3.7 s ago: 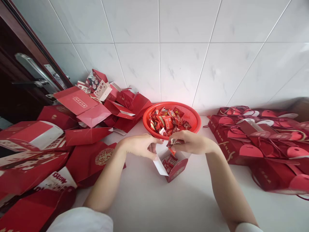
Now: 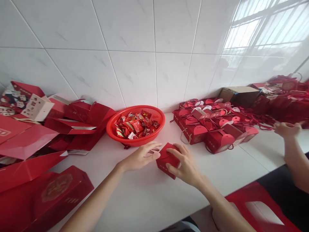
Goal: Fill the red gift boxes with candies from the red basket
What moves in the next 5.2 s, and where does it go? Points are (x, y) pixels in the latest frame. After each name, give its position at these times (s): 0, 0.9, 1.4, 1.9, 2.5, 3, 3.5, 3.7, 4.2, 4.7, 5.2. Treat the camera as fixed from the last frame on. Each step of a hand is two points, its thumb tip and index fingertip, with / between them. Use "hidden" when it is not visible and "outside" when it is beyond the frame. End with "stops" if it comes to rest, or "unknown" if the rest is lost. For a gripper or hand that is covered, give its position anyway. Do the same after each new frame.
small red gift box: (169, 161) (259, 146) (246, 150) hidden hidden hidden hidden hidden hidden hidden hidden
red gift box with round gold emblem: (58, 192) (58, 192) (58, 192) (102, 190) (141, 187) (141, 176) (147, 167) (149, 164) (151, 165) (152, 169) (150, 164)
left hand: (161, 154)/(163, 145) (152, 153)/(154, 147) (109, 145)/(110, 137) unknown
right hand: (168, 163)/(166, 150) (259, 137)/(262, 138) unknown

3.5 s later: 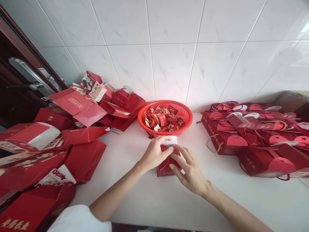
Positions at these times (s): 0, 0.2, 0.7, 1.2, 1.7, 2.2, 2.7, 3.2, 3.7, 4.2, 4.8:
bunch of red wrapped candies: hidden hidden hidden hidden hidden hidden hidden (172, 113) (177, 107) (183, 106) (184, 105)
left hand: (172, 148)/(173, 140) (162, 148)/(170, 138) (157, 165)/(165, 141) (157, 170)/(165, 145) (154, 161)/(160, 139) (151, 147)/(156, 138) (170, 115)/(169, 116) (171, 120)/(174, 115) (176, 112)/(181, 108) (170, 126)/(169, 124) (176, 117)/(173, 117)
right hand: (172, 164)/(168, 157) (181, 155)/(177, 149) (185, 156)/(174, 152) (184, 173)/(187, 174) (178, 168)/(179, 142) (183, 170)/(178, 134) (179, 103)/(180, 105) (179, 106)/(181, 106) (179, 104)/(178, 107) (181, 102)/(182, 105) (181, 102)/(182, 105)

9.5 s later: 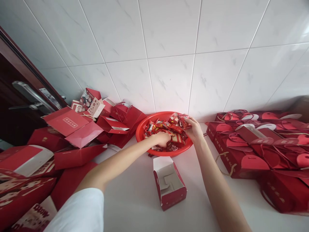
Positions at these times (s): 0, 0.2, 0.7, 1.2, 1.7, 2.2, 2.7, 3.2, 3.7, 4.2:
red gift box with round gold emblem: (169, 184) (169, 184) (169, 184) (170, 188) (172, 200) (169, 196) (169, 195) (180, 190) (183, 190) (185, 189)
bunch of red wrapped candies: (180, 121) (181, 121) (191, 135) (169, 168) (164, 185) (164, 191) (164, 197) hidden hidden hidden
small orange-red wrapped candy: hidden (168, 140) (165, 157) (164, 175) hidden hidden hidden hidden hidden hidden
left hand: (163, 146)/(165, 147) (164, 143)/(168, 143) (162, 158)/(169, 147) (152, 180)/(158, 177) (154, 188)/(160, 180) (152, 184)/(165, 174) (149, 178)/(163, 169) (161, 176)/(177, 157) (174, 206)/(178, 184) (182, 195)/(187, 172)
right hand: (183, 118)/(185, 117) (184, 118)/(185, 115) (187, 133)/(185, 125) (169, 172)/(159, 172) (168, 186)/(157, 191) (163, 192)/(148, 189) (174, 197)/(169, 194) (188, 193)/(186, 179) (191, 177)/(191, 167) (190, 186)/(185, 180)

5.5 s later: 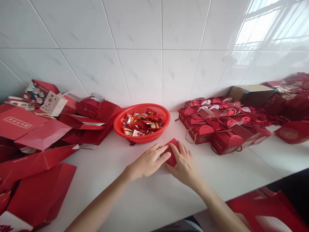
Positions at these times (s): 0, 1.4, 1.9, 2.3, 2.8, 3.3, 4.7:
red gift box with printed label and picture: (15, 122) (15, 122) (67, 138) (103, 149) (144, 162) (160, 158) (156, 163)
left hand: (170, 154)/(170, 146) (89, 113)/(88, 109) unknown
right hand: (167, 161)/(168, 145) (166, 160)/(161, 154) (169, 158)/(165, 155) (169, 157)/(164, 155) (169, 155)/(168, 146) (163, 166)/(166, 143) (167, 160)/(157, 140)

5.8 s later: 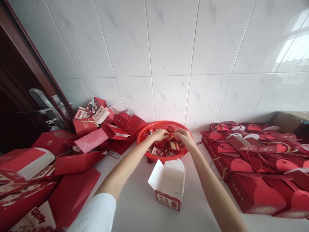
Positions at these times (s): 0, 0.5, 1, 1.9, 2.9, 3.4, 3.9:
bunch of red and gold wrapped candies: (173, 135) (176, 129) (180, 127) (179, 127) (182, 127) stops
left hand: (170, 137)/(167, 139) (169, 131)/(171, 136) unknown
right hand: (174, 131)/(174, 132) (174, 132)/(174, 130) (177, 131)/(177, 128) (176, 128)/(177, 128) (180, 129)/(181, 127) stops

